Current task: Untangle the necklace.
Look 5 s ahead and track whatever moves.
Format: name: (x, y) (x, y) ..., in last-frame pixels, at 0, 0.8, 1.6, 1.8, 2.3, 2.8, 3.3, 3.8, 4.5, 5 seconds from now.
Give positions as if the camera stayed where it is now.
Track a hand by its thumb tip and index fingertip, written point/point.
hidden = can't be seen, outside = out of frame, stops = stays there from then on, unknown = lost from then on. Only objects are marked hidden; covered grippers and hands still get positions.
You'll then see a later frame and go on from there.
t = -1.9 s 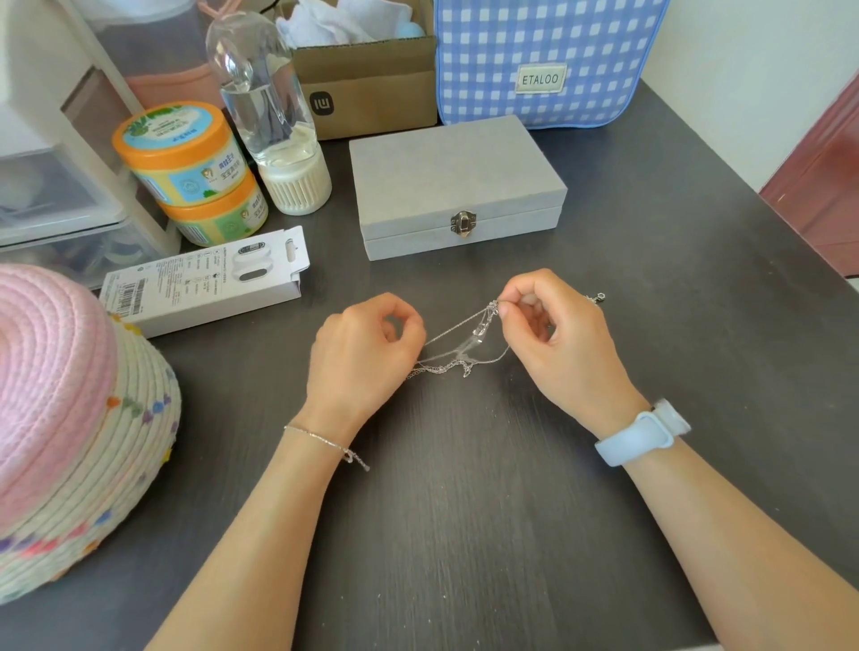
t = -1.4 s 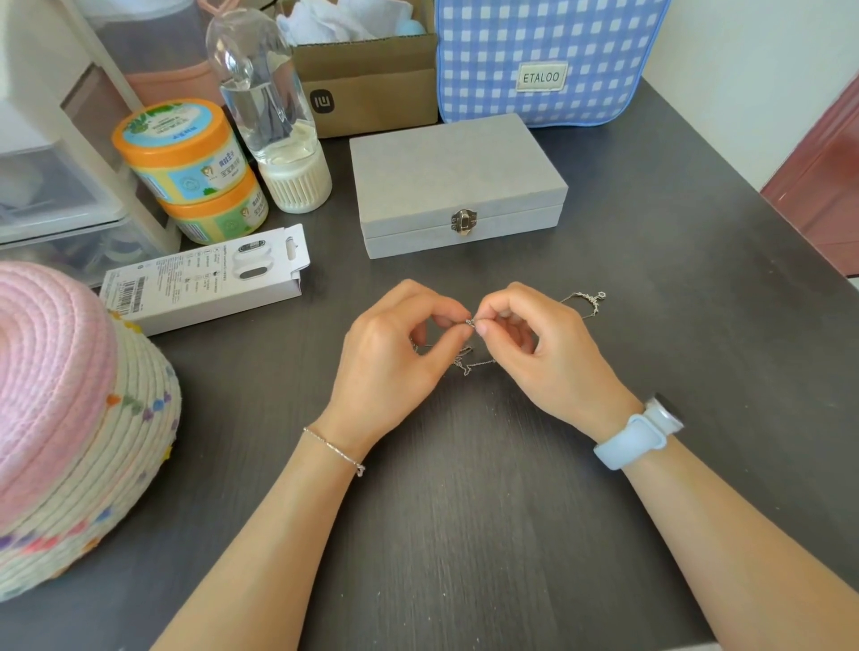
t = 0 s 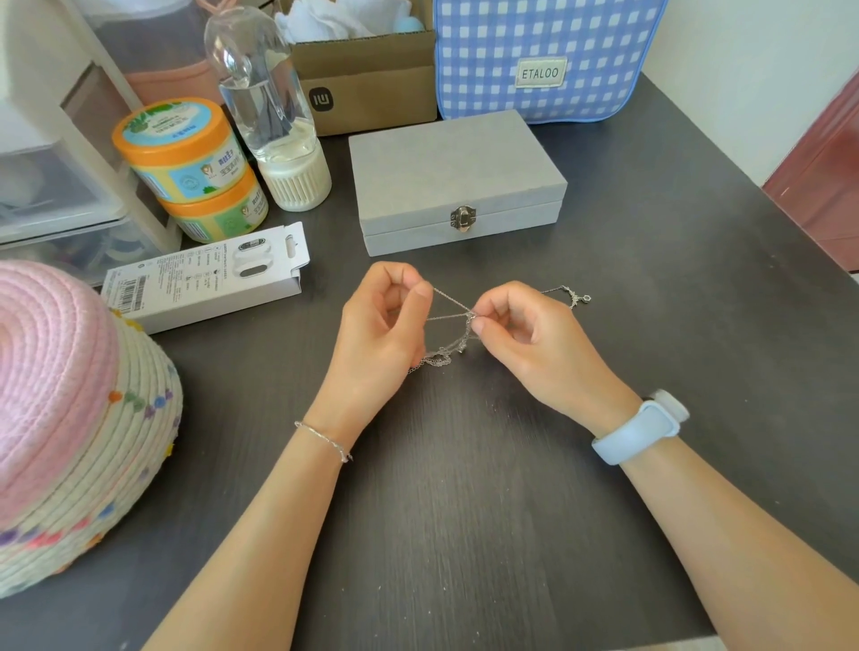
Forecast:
thin silver necklace with small charm: (463, 329) (469, 332) (463, 335) (473, 329) (466, 327) (489, 320) (523, 292) (488, 318) (488, 318) (479, 328)
silver necklace with openwork pendant: (450, 317) (466, 326) (450, 323) (451, 313) (406, 290) (378, 332) (367, 328) (359, 343) stops
silver necklace with round tag: (440, 354) (469, 347) (432, 356) (429, 355) (421, 354) (424, 344) (425, 337) (423, 346) (408, 344) (412, 356)
left hand: (428, 284)/(423, 293) (460, 321)/(468, 329) (434, 296)/(439, 299) (418, 288)/(424, 291) (367, 266)/(364, 274) (290, 267)/(293, 279) (301, 283)/(308, 278) (373, 303)/(365, 287) (394, 286)/(397, 289) (416, 280)/(436, 290)
right hand: (468, 320)/(471, 323) (464, 316)/(469, 324) (470, 327)/(480, 335) (484, 316)/(489, 324) (501, 297)/(501, 304) (583, 235)/(558, 277) (585, 254)/(578, 220) (511, 292)/(494, 286) (404, 281)/(405, 287) (489, 200)/(485, 202)

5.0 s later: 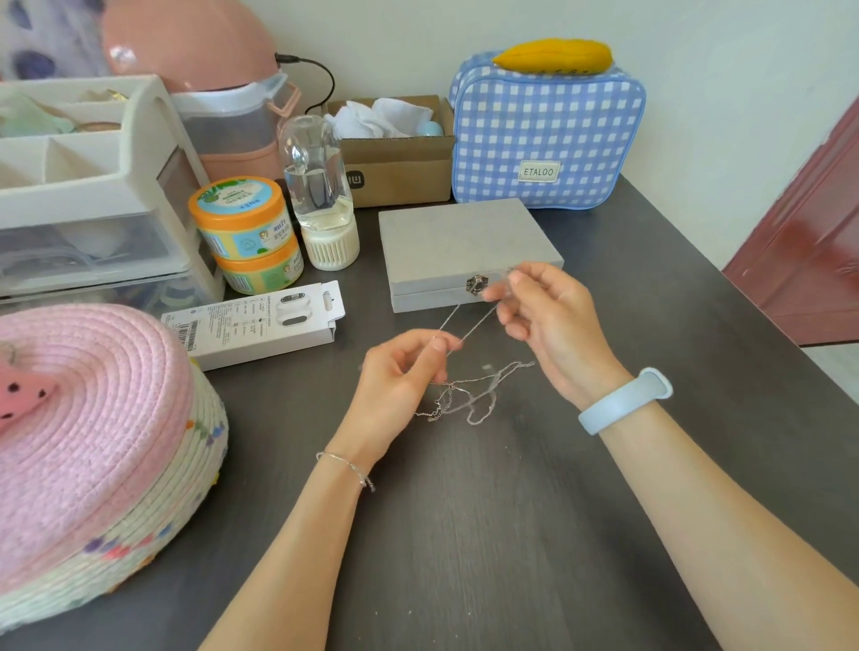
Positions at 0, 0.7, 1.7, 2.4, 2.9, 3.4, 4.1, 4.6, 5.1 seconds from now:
thin silver necklace with small charm: (494, 378) (570, 331) (598, 328) stops
silver necklace with openwork pendant: (432, 409) (432, 409) (432, 409) (407, 359) (424, 350) (433, 341) (418, 341) (428, 363) (410, 350)
left hand: (445, 336)/(462, 344) (383, 344)/(398, 355) (386, 367)/(392, 352) (352, 332)/(361, 336) (414, 331)/(419, 317) (409, 334)/(417, 314) (391, 322)/(392, 300) (410, 359)/(435, 353) (377, 317)/(401, 320)
right hand: (507, 275)/(505, 276) (590, 293)/(590, 297) (425, 369)/(421, 362) (496, 347)/(485, 355) (414, 365)/(415, 351) (455, 339)/(445, 346) (455, 347)/(450, 358) (470, 327)/(470, 339) (415, 389)/(414, 402)

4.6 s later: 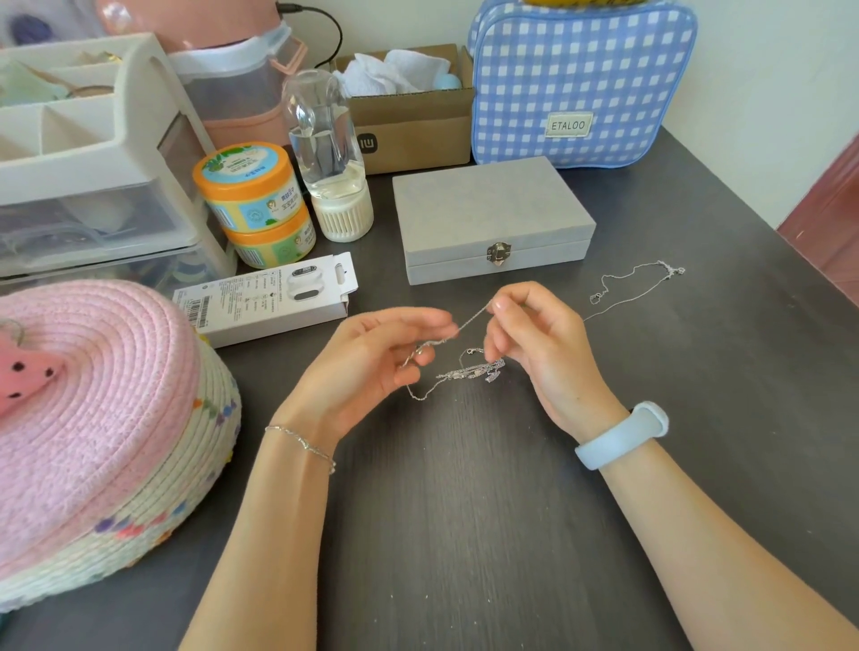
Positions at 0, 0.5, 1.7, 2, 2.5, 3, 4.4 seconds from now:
silver necklace with openwork pendant: (443, 338) (422, 324) (424, 325) (420, 324) (392, 218) (463, 280) (416, 258)
left hand: (426, 333)/(452, 328) (388, 289)/(413, 292) (339, 280)/(345, 269) (412, 290)/(422, 275) (408, 176)/(417, 158) (371, 290)/(375, 282) (324, 261)/(328, 242)
right hand: (490, 299)/(490, 311) (431, 366)/(430, 380) (544, 294)/(525, 294) (475, 319)/(459, 278) (503, 269)/(467, 285) (593, 263)/(585, 279) (516, 251)/(508, 256)

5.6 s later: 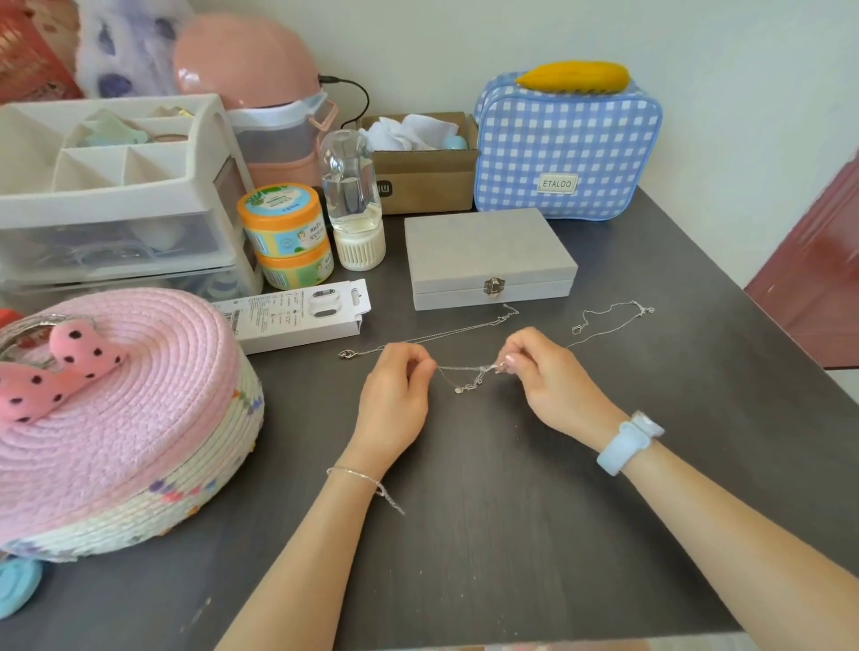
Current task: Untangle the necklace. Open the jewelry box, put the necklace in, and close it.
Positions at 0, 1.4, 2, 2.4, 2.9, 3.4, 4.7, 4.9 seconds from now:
silver necklace with round tag: (470, 375) (433, 334) (500, 300) (519, 376) (514, 404) stops
left hand: (426, 360)/(432, 366) (411, 306)/(420, 301) (470, 335)/(483, 370) (430, 388)/(437, 413) (428, 370)/(417, 342) (439, 285)/(418, 256) (457, 157)/(410, 91) (475, 184)/(450, 117)
right hand: (507, 354)/(503, 365) (444, 352)/(440, 358) (576, 202)/(576, 210) (619, 353)/(615, 359) (607, 366)/(605, 343) (485, 295)/(483, 247) (540, 164)/(566, 110) (536, 179)/(549, 129)

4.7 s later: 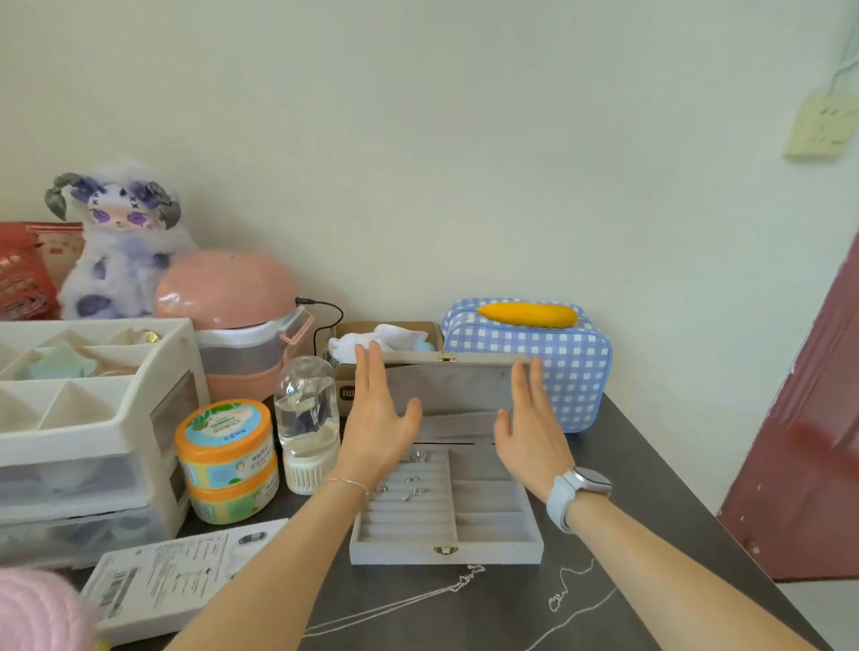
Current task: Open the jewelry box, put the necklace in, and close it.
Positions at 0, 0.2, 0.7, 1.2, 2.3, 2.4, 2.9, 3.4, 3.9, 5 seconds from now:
grey jewelry box: (446, 477) (446, 472) (442, 457) stops
thin silver necklace with small charm: (580, 611) (580, 611) (580, 611) (549, 637) (494, 443) (491, 446) (485, 479) stops
silver necklace with round tag: outside outside outside outside outside outside outside outside (513, 491) hidden
left hand: (416, 393)/(372, 334) (435, 412)/(412, 349) (467, 523)/(447, 485) (468, 523)/(448, 485) (469, 529)/(445, 484) (469, 529)/(445, 484) (466, 529)/(448, 487) (439, 549)/(429, 501) (439, 541)/(436, 517) (397, 530)/(399, 491)
right hand: (499, 402)/(520, 353) (497, 411)/(506, 364) (576, 603)/(559, 545) (588, 553)/(580, 565) (505, 411)/(494, 404) (503, 415)/(493, 410) (489, 558)/(487, 557) outside (519, 444)/(507, 440) (462, 510)/(449, 506)

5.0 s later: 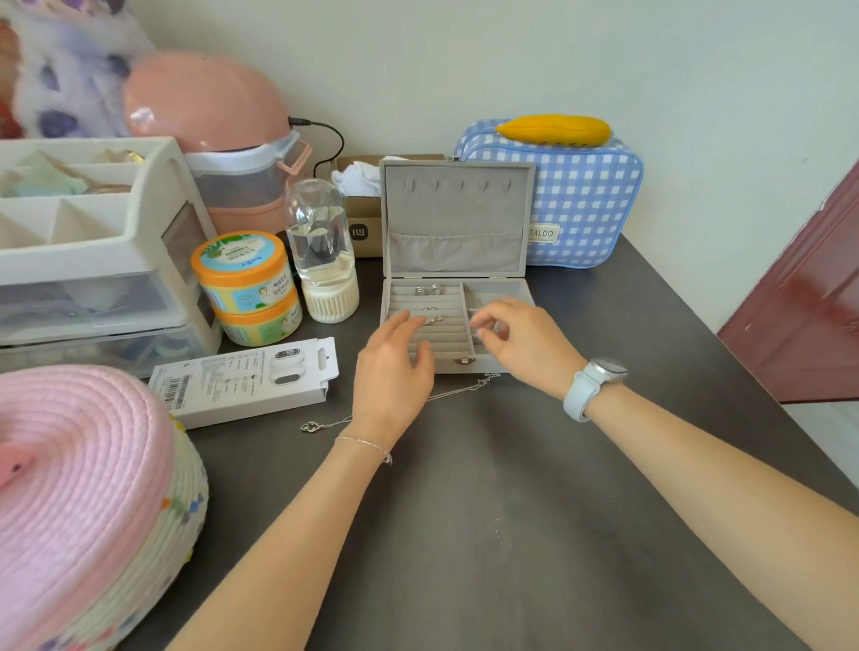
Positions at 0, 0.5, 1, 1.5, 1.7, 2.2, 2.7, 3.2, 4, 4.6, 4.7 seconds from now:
silver necklace with openwork pendant: (440, 395) (389, 410) (445, 383) (534, 285) (526, 288) (525, 274) (516, 329) (509, 347) stops
left hand: (421, 340)/(421, 310) (362, 417)/(361, 396) (376, 391)/(377, 365) (438, 363)/(425, 324) (437, 366)/(424, 327) (440, 362)/(429, 331) (435, 358)/(430, 336) (434, 358)/(431, 333) (438, 360)/(429, 333) (433, 316)/(410, 284) (431, 318)/(410, 281)
right hand: (482, 323)/(469, 322) (407, 398)/(410, 408) (464, 319)/(454, 326) (550, 222)/(534, 234) (546, 226)/(530, 237) (550, 208)/(532, 219) (528, 288)/(514, 299) (505, 332)/(501, 330) (516, 302)/(508, 303) (482, 182)/(489, 150) (488, 177)/(495, 162)

